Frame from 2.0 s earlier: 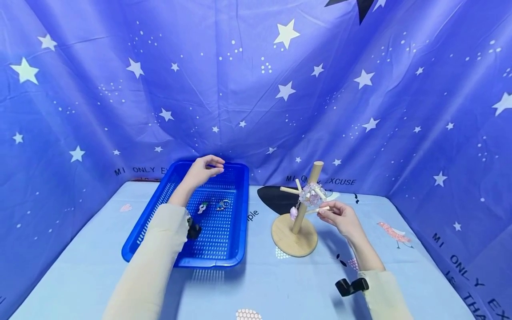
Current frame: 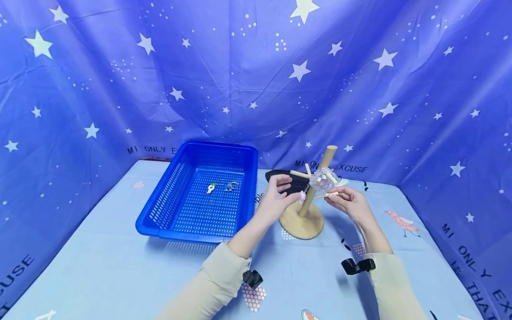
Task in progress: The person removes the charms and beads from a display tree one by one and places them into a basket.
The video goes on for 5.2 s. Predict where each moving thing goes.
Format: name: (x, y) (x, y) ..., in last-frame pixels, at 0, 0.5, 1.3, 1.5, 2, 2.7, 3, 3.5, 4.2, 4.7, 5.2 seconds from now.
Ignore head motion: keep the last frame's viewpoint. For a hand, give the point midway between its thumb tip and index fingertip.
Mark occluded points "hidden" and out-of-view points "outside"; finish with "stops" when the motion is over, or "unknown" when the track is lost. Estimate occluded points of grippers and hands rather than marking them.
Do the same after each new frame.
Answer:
pink charm keychain: (302, 196) (304, 197) (305, 200) (305, 200) (304, 199) (298, 198) (295, 196) (288, 196) (271, 188) (263, 180) (254, 172)
left hand: (298, 185) (306, 185) (315, 184) (315, 183) (314, 182) (309, 176) (306, 175) (298, 175) (281, 168) (271, 160) (262, 152)

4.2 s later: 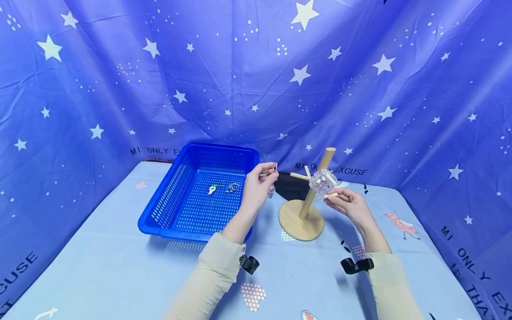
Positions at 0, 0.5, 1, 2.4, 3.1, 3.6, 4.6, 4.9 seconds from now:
pink charm keychain: (271, 188) (264, 181) (255, 172) (236, 155) (223, 156) (212, 165) (206, 182) (206, 181)
left hand: (281, 169) (272, 161) (263, 153) (241, 136) (225, 137) (218, 147) (217, 167) (216, 168)

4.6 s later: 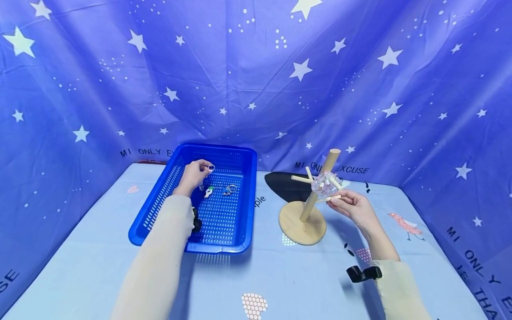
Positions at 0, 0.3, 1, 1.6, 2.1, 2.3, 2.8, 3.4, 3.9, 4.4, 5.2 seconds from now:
left hand: (212, 168) (212, 169) (215, 160) (217, 148) (218, 145) (219, 144) (221, 144) (226, 143) (233, 145) (242, 147) (261, 157)

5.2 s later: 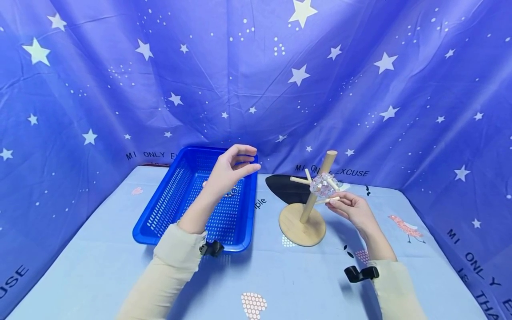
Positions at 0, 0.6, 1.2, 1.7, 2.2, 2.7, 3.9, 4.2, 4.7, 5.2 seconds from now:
left hand: (260, 158) (277, 169) (293, 178) (302, 184) (310, 189) (316, 191) (328, 193) (329, 191) (328, 186) (332, 185)

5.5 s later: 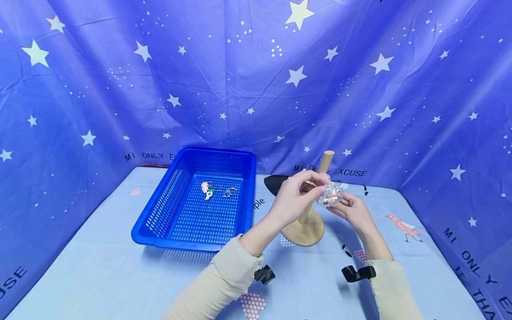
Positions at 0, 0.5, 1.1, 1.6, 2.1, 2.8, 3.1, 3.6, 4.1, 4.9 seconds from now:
clear and white bead bracelet: (332, 193) (325, 195) (311, 195) (292, 190) (275, 178) (249, 167) (242, 163) (232, 160) (228, 166) (228, 204)
left hand: (332, 186) (329, 189) (316, 187) (299, 179) (281, 167) (255, 156) (247, 153) (236, 150) (234, 159) (236, 198)

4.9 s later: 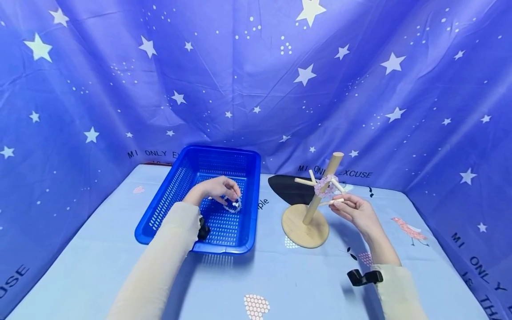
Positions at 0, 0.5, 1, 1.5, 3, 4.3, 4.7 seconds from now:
left hand: (240, 198) (236, 197) (237, 190) (240, 182) (284, 165) (323, 188) (327, 191)

